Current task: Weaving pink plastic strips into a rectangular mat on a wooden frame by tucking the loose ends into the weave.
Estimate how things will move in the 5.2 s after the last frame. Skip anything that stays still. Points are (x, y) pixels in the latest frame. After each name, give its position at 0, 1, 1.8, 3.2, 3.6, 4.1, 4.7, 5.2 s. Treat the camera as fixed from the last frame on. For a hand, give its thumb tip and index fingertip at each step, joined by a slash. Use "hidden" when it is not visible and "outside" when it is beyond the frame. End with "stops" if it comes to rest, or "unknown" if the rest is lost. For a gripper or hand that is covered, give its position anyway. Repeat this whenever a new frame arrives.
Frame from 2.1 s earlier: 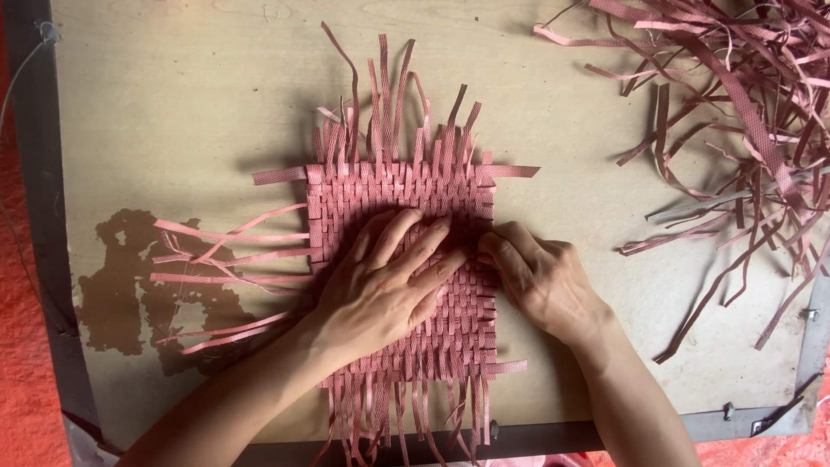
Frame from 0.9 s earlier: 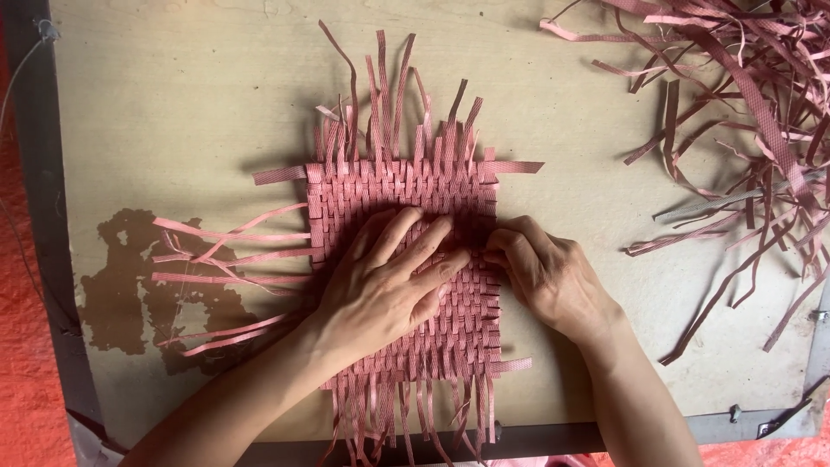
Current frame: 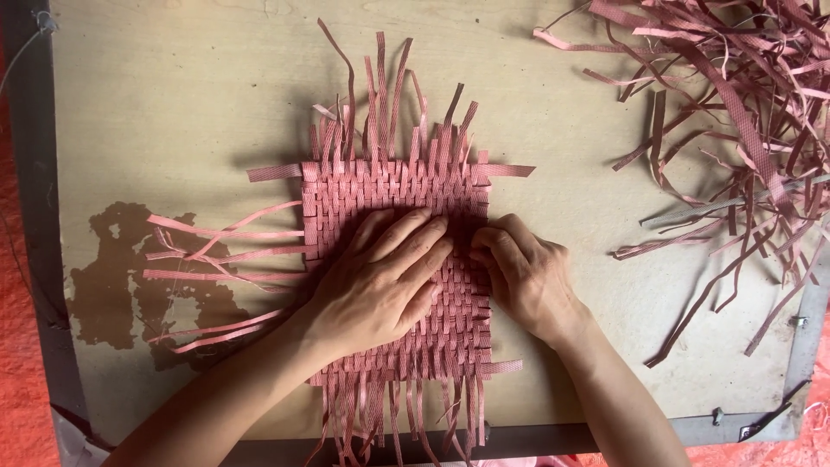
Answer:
left hand: (433, 286)/(451, 245) (443, 303)/(456, 249) (455, 310)/(473, 246) (434, 234)/(458, 241) (425, 232)/(457, 244) (437, 238)/(457, 251) (440, 227)/(456, 236) (442, 239)/(440, 249)

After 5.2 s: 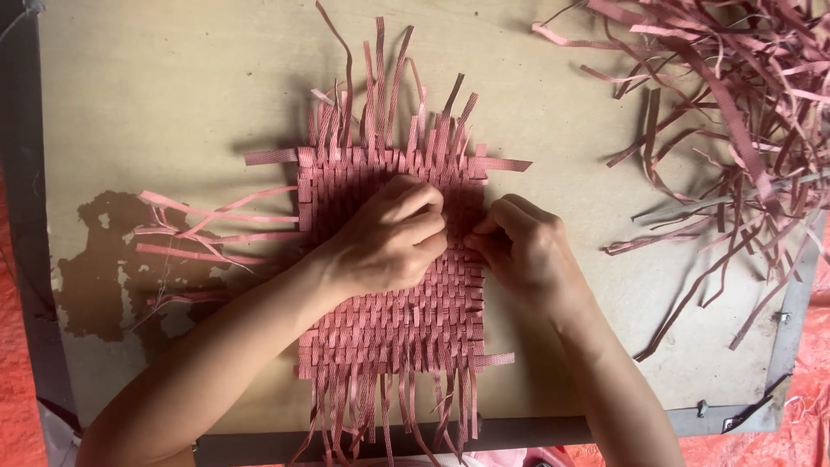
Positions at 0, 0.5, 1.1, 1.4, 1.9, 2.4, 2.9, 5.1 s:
left hand: (436, 234)/(433, 244) (455, 296)/(443, 235) (453, 303)/(442, 239) (457, 303)/(446, 244) (452, 304)/(443, 251) (449, 305)/(442, 240) (449, 300)/(432, 233) (299, 270)/(292, 260)
right hand: (471, 231)/(480, 230) (480, 238)/(474, 223) (472, 236)/(475, 230) (473, 240)/(475, 234) (474, 244)/(473, 239) (487, 262)/(480, 227) (483, 220)/(471, 217) outside

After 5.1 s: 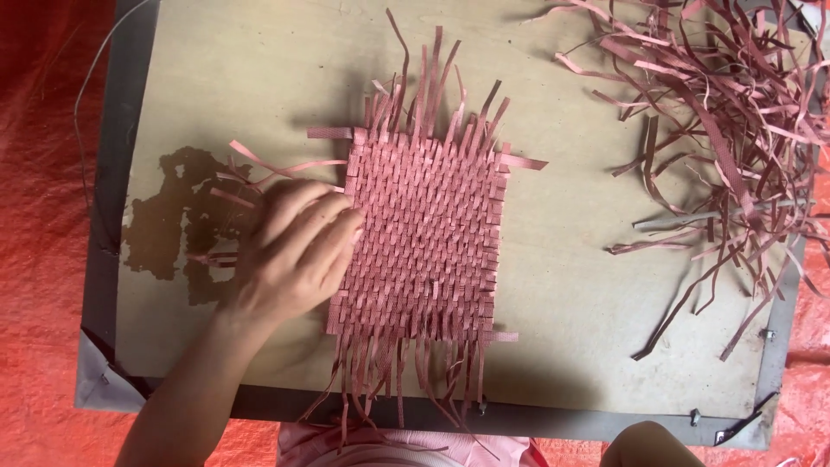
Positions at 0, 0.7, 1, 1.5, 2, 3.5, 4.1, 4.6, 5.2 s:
left hand: (358, 220)/(356, 209) (413, 256)/(379, 178) (411, 257)/(380, 182) (409, 260)/(377, 184) (412, 260)/(381, 184) stops
right hand: (648, 447)/(630, 457) (509, 237)/(515, 210) (502, 240)/(511, 211) (477, 231)/(482, 240) (496, 217)/(494, 211) (516, 240)/(506, 249) (513, 235)/(525, 264) (518, 297)/(515, 302) (493, 299)/(499, 288)

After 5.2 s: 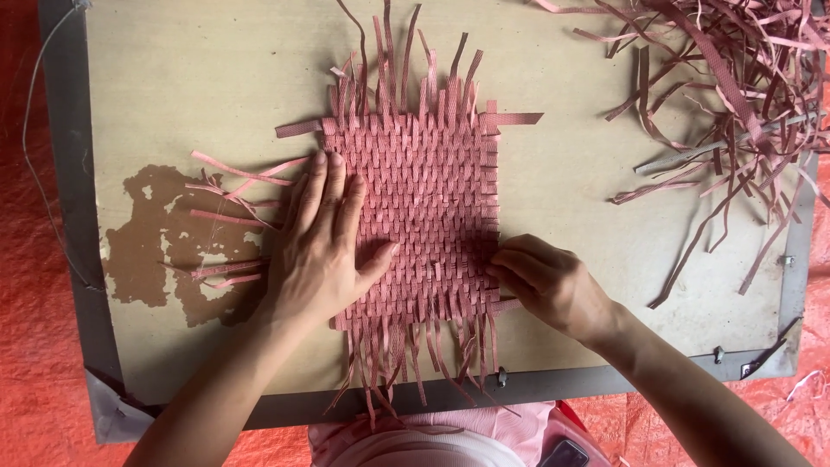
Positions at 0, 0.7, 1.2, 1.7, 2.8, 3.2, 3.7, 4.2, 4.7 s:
left hand: (398, 245)/(356, 174) (397, 242)/(357, 170) (397, 234)/(363, 165) (397, 244)/(387, 204) (374, 262)/(381, 251) (268, 314)/(271, 309) (303, 303)/(304, 300) (297, 308)/(298, 305) (291, 322)/(297, 318)
right hand: (488, 277)/(493, 264) (509, 245)/(503, 240) (574, 283)/(486, 231) (502, 247)/(505, 256) (451, 274)/(451, 268) (533, 228)/(529, 224) (521, 234)/(514, 225) (511, 236)/(505, 231) (513, 239)/(507, 234)

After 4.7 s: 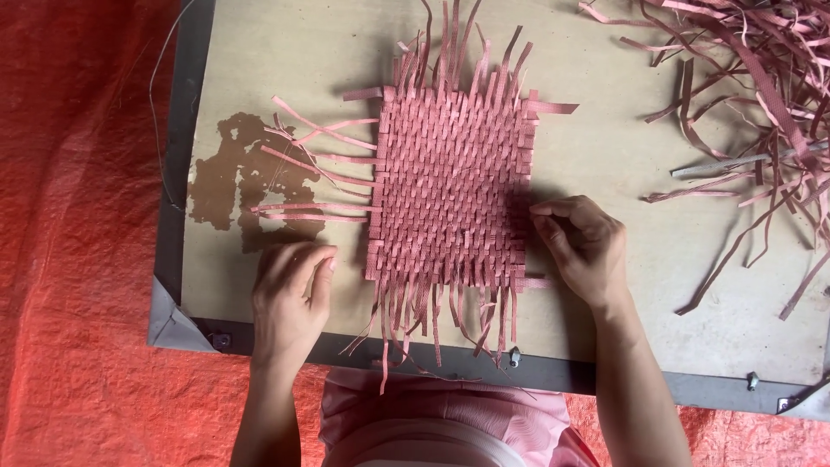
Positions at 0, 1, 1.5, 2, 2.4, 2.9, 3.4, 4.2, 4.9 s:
pink plastic strip: (318, 218) (318, 218) (313, 215) (316, 223) (320, 225) (324, 223) (365, 209) (362, 187) (341, 176)
left hand: (327, 257)/(333, 253) (327, 235)/(325, 232) (338, 226)/(335, 215) (342, 231)/(350, 216) (341, 231)/(351, 216) (366, 235)/(377, 231) (378, 230)/(390, 225) (374, 218)/(384, 216) (364, 187)/(373, 190)
right hand: (539, 217)/(534, 212) (519, 220)/(525, 204) (510, 226)/(518, 210) (510, 226)/(516, 209) (445, 238)/(434, 204) (428, 238)/(396, 202) (433, 241)/(400, 208) (432, 237)/(402, 207) (437, 240)/(406, 212)

